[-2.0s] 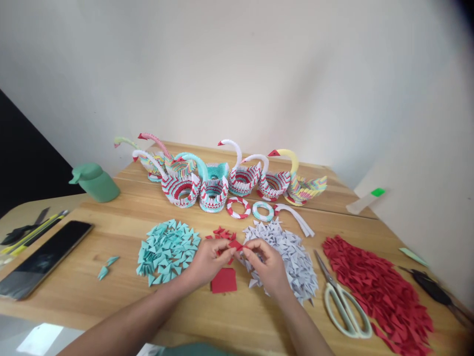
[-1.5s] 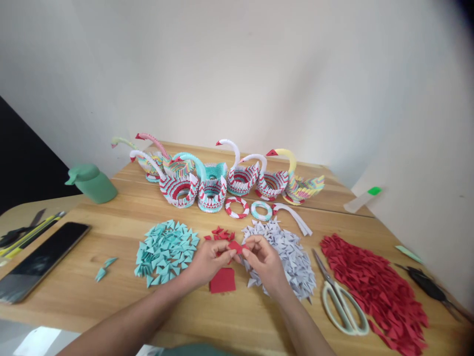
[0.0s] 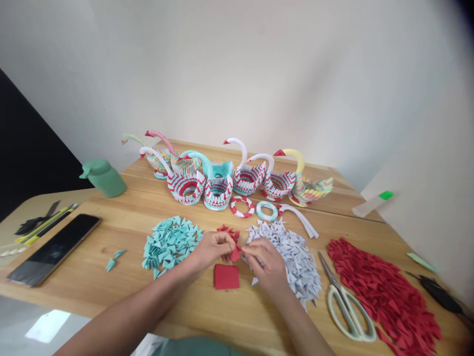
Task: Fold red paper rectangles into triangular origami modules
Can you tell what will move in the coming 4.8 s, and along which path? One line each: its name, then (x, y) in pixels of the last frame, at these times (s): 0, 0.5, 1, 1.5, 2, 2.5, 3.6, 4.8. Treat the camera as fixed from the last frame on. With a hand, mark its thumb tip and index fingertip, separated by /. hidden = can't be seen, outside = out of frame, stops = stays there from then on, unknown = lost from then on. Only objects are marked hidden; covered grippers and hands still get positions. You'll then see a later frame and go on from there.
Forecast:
small red folded paper piece: (236, 253) (237, 253) (236, 254) (237, 254) (239, 255) (244, 255) (243, 241) (241, 241)
left hand: (239, 246)/(234, 251) (241, 244)/(237, 251) (237, 248)/(235, 255) (241, 242)/(237, 253) (240, 248)/(237, 255) (245, 256)/(240, 260) (244, 246)/(238, 251) (242, 245)/(238, 254)
right hand: (249, 251)/(240, 251) (250, 250)/(241, 249) (249, 250)/(241, 250) (251, 252)/(238, 251) (246, 248)/(243, 256) (248, 247)/(251, 257) (246, 249)/(249, 257) (246, 248)/(246, 253)

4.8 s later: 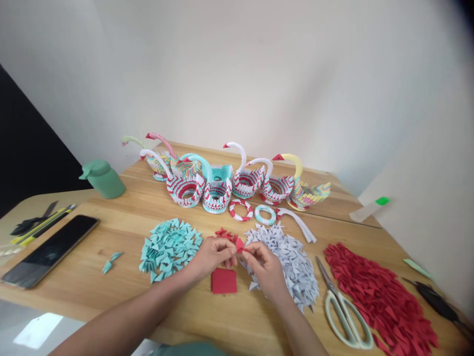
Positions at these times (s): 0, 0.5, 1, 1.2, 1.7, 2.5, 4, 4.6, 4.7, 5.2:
small red folded paper piece: (239, 244) (240, 248) (240, 248) (241, 247) (238, 248) (243, 248) (239, 256) stops
right hand: (244, 252)/(244, 256) (244, 251)/(245, 257) (244, 250)/(246, 256) (245, 250)/(246, 246) (246, 248)/(242, 239) (251, 245)/(244, 249) (247, 248)/(242, 256) (241, 252)/(243, 262) stops

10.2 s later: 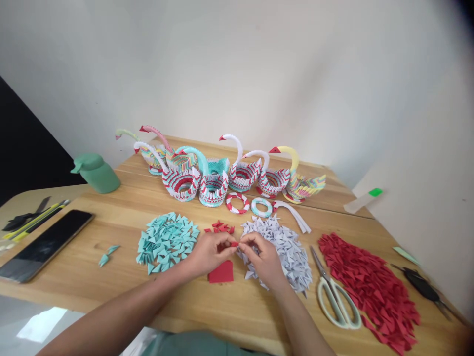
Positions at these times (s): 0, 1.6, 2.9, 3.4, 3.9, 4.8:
small red folded paper piece: (235, 244) (239, 248) (249, 238) (249, 240) (249, 241) (248, 246)
right hand: (241, 244)/(242, 247) (242, 240)/(244, 252) (250, 232)/(252, 247) (252, 233)/(254, 247) (252, 235)/(254, 251) (249, 238)/(250, 254)

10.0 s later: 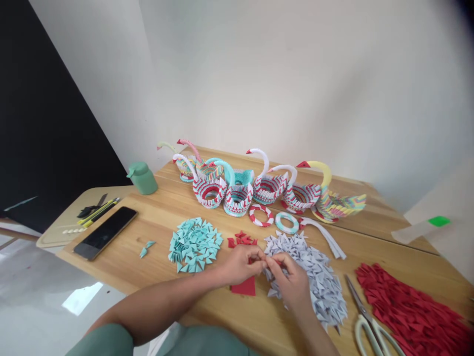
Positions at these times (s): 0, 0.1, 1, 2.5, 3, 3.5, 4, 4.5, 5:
teal triangular origami module: hidden hidden hidden hidden hidden hidden (186, 237) (191, 248) (200, 262)
left hand: (267, 264)/(264, 269) (267, 261)/(263, 265) (184, 286)/(185, 235) (191, 215)/(194, 208) (183, 237)/(184, 240) (186, 237)/(186, 236) (184, 236)/(184, 239) (193, 250)/(193, 242) (198, 265)/(201, 260)

